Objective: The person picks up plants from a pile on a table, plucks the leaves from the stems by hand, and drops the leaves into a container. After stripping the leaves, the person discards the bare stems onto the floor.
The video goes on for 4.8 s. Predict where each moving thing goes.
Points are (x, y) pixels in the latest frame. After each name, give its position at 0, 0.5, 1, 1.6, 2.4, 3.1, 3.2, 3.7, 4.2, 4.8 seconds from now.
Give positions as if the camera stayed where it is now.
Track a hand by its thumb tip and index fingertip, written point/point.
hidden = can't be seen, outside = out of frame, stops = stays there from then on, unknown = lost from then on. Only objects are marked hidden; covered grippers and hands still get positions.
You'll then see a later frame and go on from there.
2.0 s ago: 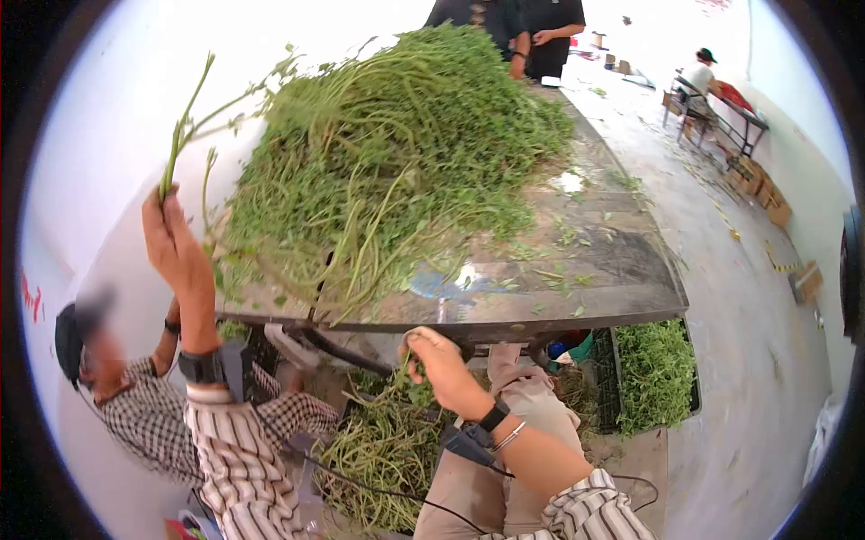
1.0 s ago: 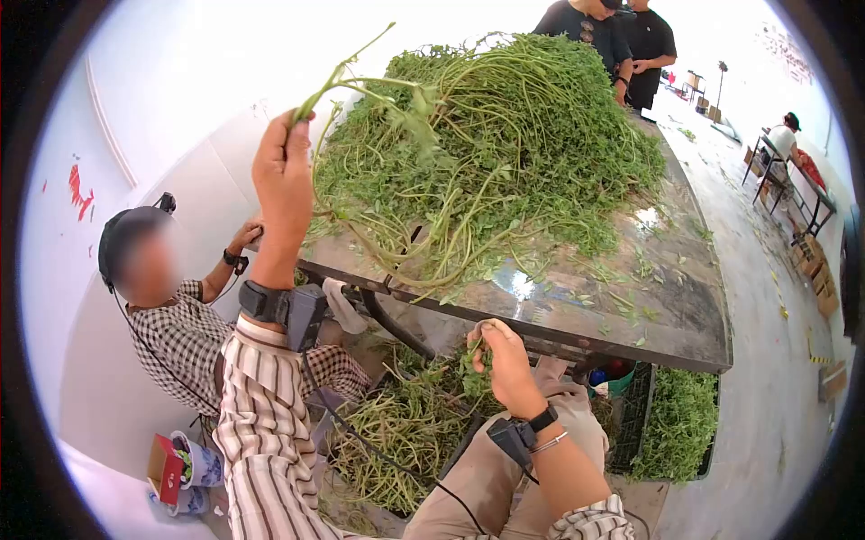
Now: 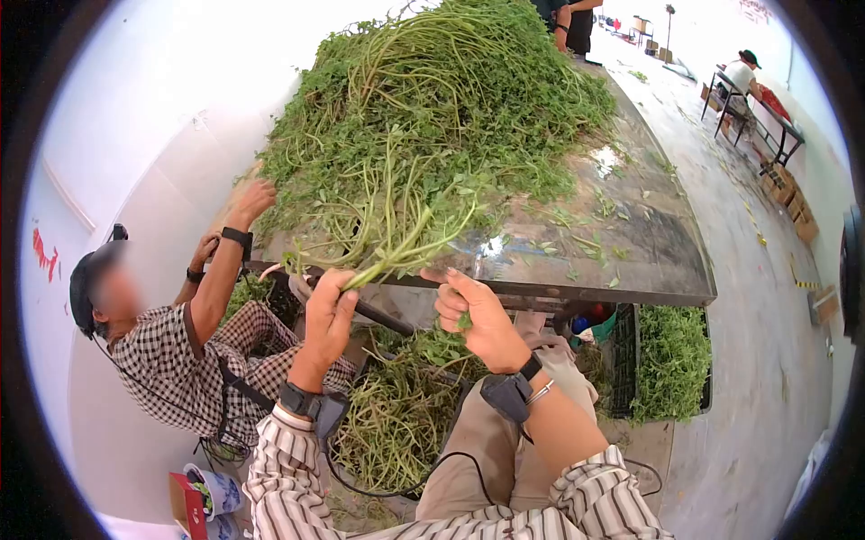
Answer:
branching green plant stems: (392, 256) (414, 277) (408, 255) (396, 262) (400, 270) (388, 262) (391, 263) (399, 276) (400, 284) (392, 298)
handful of plucked leafy sprigs: (453, 340) (442, 331) (463, 320) (483, 282) (473, 276) (466, 298) (464, 302) (445, 296) (470, 287) (458, 294)
left hand: (354, 289)/(356, 278) (405, 299)/(396, 274) (366, 273)/(374, 271) (345, 281)/(353, 278) (350, 290)/(356, 288) (348, 281)/(355, 283) (355, 283)/(361, 283) (367, 290)/(371, 290) (367, 298)/(370, 295) (363, 307)/(365, 305)
right hand: (452, 271)/(444, 284) (438, 273)/(430, 277) (463, 262)/(454, 265) (468, 264)/(471, 241) (465, 274)/(466, 258) (486, 254)/(477, 261) (469, 262)/(463, 265) (435, 292)/(436, 276) (489, 248)/(477, 255) (449, 283)/(448, 253)

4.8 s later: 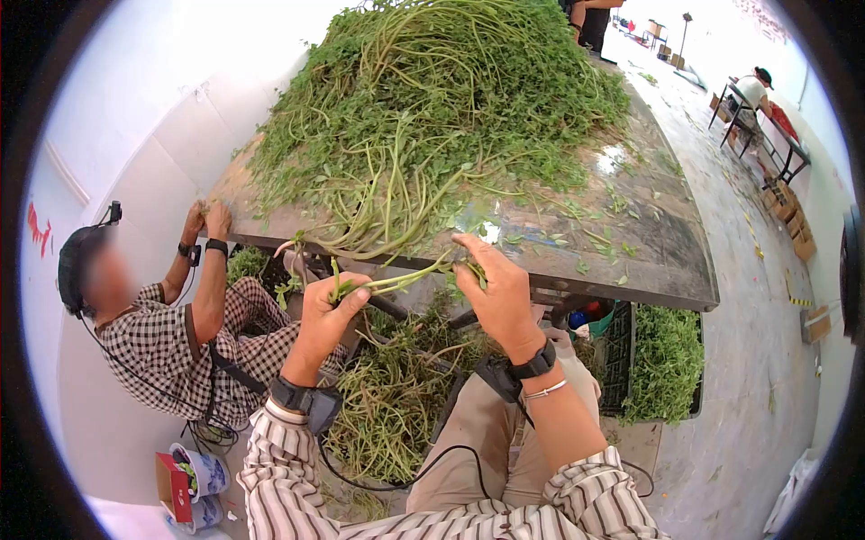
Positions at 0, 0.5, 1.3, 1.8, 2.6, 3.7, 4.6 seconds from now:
branching green plant stems: (399, 281) (398, 283) (372, 212) (377, 207) (393, 203) (401, 203) (402, 39)
handful of plucked leafy sprigs: (469, 281) (454, 282) (461, 281) (462, 284) (442, 300) (457, 302) (469, 303)
left hand: (368, 290)/(369, 287) (367, 294)/(368, 290) (353, 217)/(344, 207) (354, 215)/(342, 207) (386, 234)/(381, 230) (381, 250)/(366, 233) (386, 76)/(375, 68)
right hand: (460, 268)/(461, 237) (465, 265)/(465, 250) (485, 244)/(479, 243) (482, 248)/(477, 247) (448, 258)/(444, 248) (466, 258)/(460, 255) (481, 256)/(473, 257)

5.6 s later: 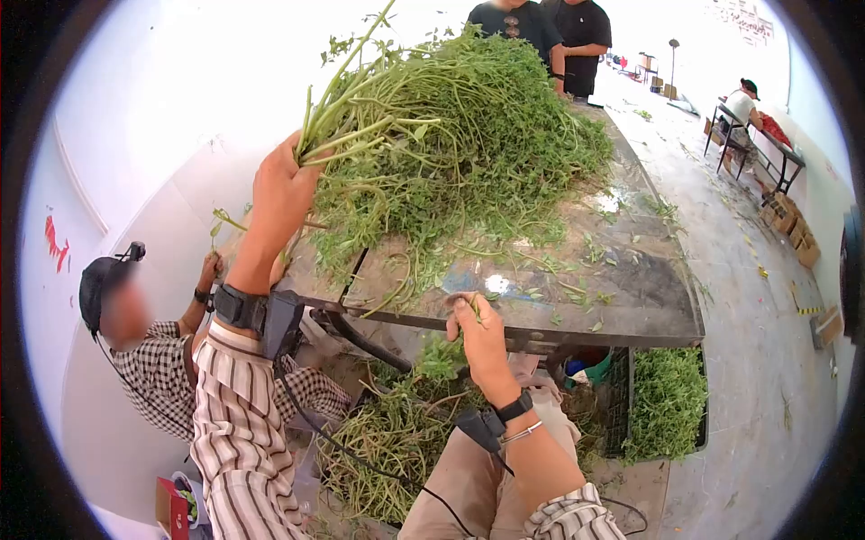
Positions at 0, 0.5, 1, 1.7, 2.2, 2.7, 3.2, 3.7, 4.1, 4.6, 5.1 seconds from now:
branching green plant stems: (338, 121) (321, 111) (380, 181) (408, 264) (414, 294) (410, 297) (412, 301) (411, 301) (414, 298) (423, 270) (386, 277)
handful of plucked leafy sprigs: (441, 356) (447, 363) (450, 367) (489, 348) (490, 349) (489, 349) (488, 348) (486, 341) (487, 341) (608, 325) (713, 401)
left hand: (323, 153)/(319, 140) (306, 147)/(304, 141) (343, 237)/(343, 224) (356, 307)/(362, 290) (360, 330)/(369, 311) (358, 333)/(364, 314) (360, 338)/(367, 318) (358, 338)/(364, 320) (362, 337)/(368, 319) (343, 317)/(343, 294) (347, 313)/(350, 293)
right hand: (459, 299)/(449, 304) (456, 295)/(444, 305) (458, 295)/(451, 306) (500, 280)/(494, 277) (486, 298)/(487, 272) (494, 293)/(494, 288) (487, 295)/(489, 275) (485, 304)/(485, 288) (497, 292)/(503, 279) (653, 269)/(647, 270) (734, 370)/(737, 369)

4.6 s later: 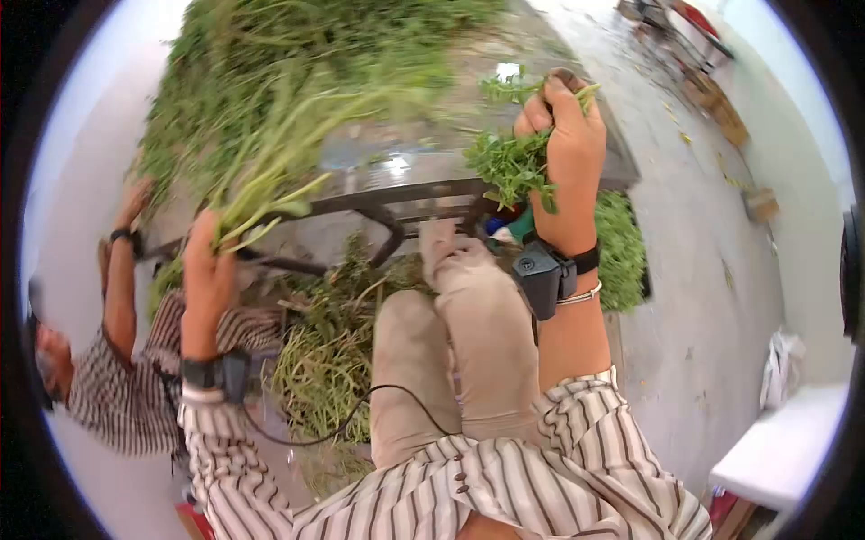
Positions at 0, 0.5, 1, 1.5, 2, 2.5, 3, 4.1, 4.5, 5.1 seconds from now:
branching green plant stems: (277, 162) (237, 185) (217, 210) (211, 185) (189, 157) (197, 151) (176, 144) (286, 82) (289, 81) (304, 78)
handful of plucked leafy sprigs: (514, 159) (644, 244) hidden hidden hidden hidden hidden hidden hidden hidden
left hand: (208, 253)/(201, 227) (209, 246)/(205, 221) (209, 242)/(204, 218) (200, 243)/(195, 223) (179, 231)/(174, 209) (179, 241)/(177, 216) (157, 222)/(167, 218) (260, 147)/(252, 131) (265, 153)/(254, 134) (288, 157)/(280, 123)
right hand: (560, 86)/(552, 89) (661, 212)/(664, 211) (638, 227)/(647, 219) (538, 214)/(522, 212) (287, 208)/(277, 212) (266, 187)/(259, 200) (254, 175)/(250, 181) (275, 145)/(268, 130) (295, 116)/(270, 119) (290, 111)/(269, 120)

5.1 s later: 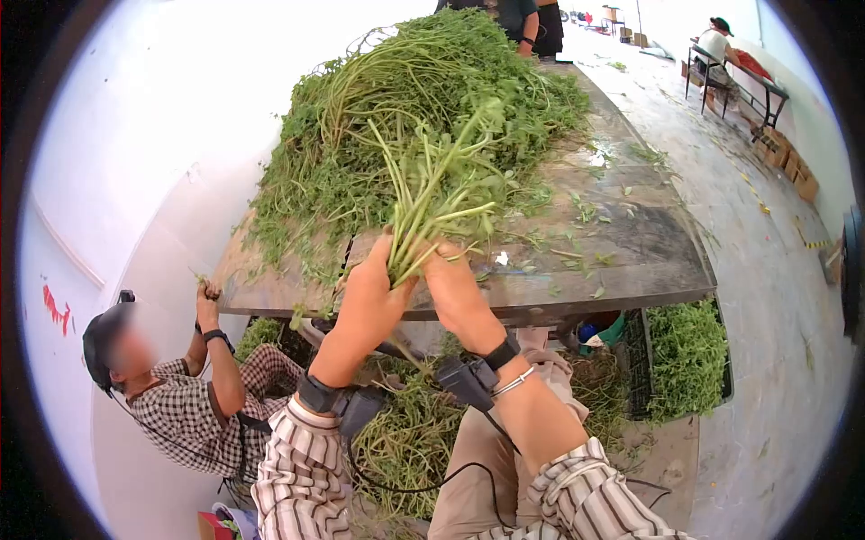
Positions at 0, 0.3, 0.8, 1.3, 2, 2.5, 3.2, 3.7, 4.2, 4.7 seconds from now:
branching green plant stems: (426, 202) (387, 173) (328, 177) (353, 198) (354, 212) (355, 215) (344, 214) (347, 214) (352, 221) (335, 219)
handful of plucked leafy sprigs: hidden hidden (419, 241) (419, 254) (449, 258) (433, 257) (462, 249) (481, 257) (455, 257) (473, 271)
left hand: (410, 274)/(404, 242) (373, 232)/(366, 217) (323, 235)/(320, 221) (347, 263)/(339, 248) (353, 273)/(346, 256) (346, 279)/(340, 261) (339, 281)/(335, 267) (338, 285)/(333, 271) (342, 294)/(338, 281) (327, 296)/(324, 279)
right hand: (413, 234)/(394, 237) (410, 243)/(395, 236) (452, 224)/(440, 229) (429, 248)/(436, 233) (467, 233)/(456, 232) (430, 249)/(428, 232) (493, 219)/(482, 213) (508, 212)/(499, 209) (449, 245)/(449, 222) (492, 217)/(484, 213)

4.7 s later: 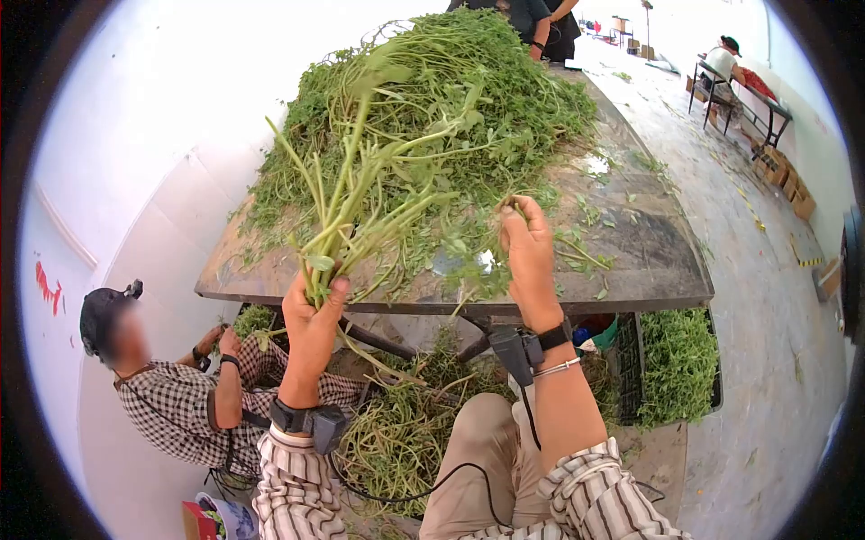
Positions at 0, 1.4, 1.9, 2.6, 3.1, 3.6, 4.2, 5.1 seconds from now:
branching green plant stems: (351, 202) (398, 228) (377, 220) (385, 221) (364, 222) (359, 215) (396, 228) (385, 238)
handful of plucked leafy sprigs: (484, 263) (471, 295) (486, 275) (475, 271) (481, 257) (505, 246) (493, 252) (495, 259)
left hand: (340, 279)/(335, 263) (373, 305)/(357, 276) (369, 293)/(361, 278) (365, 298)/(354, 283) (350, 295)/(343, 275) (353, 294)/(344, 274) (372, 308)/(364, 289) (360, 308)/(351, 287)
right hand: (505, 212)/(497, 208) (451, 253)/(445, 234) (496, 216)/(488, 216) (490, 222)/(493, 204) (499, 222)/(501, 209) (529, 206)/(519, 204) (515, 199)/(522, 176) (519, 212)/(517, 201)

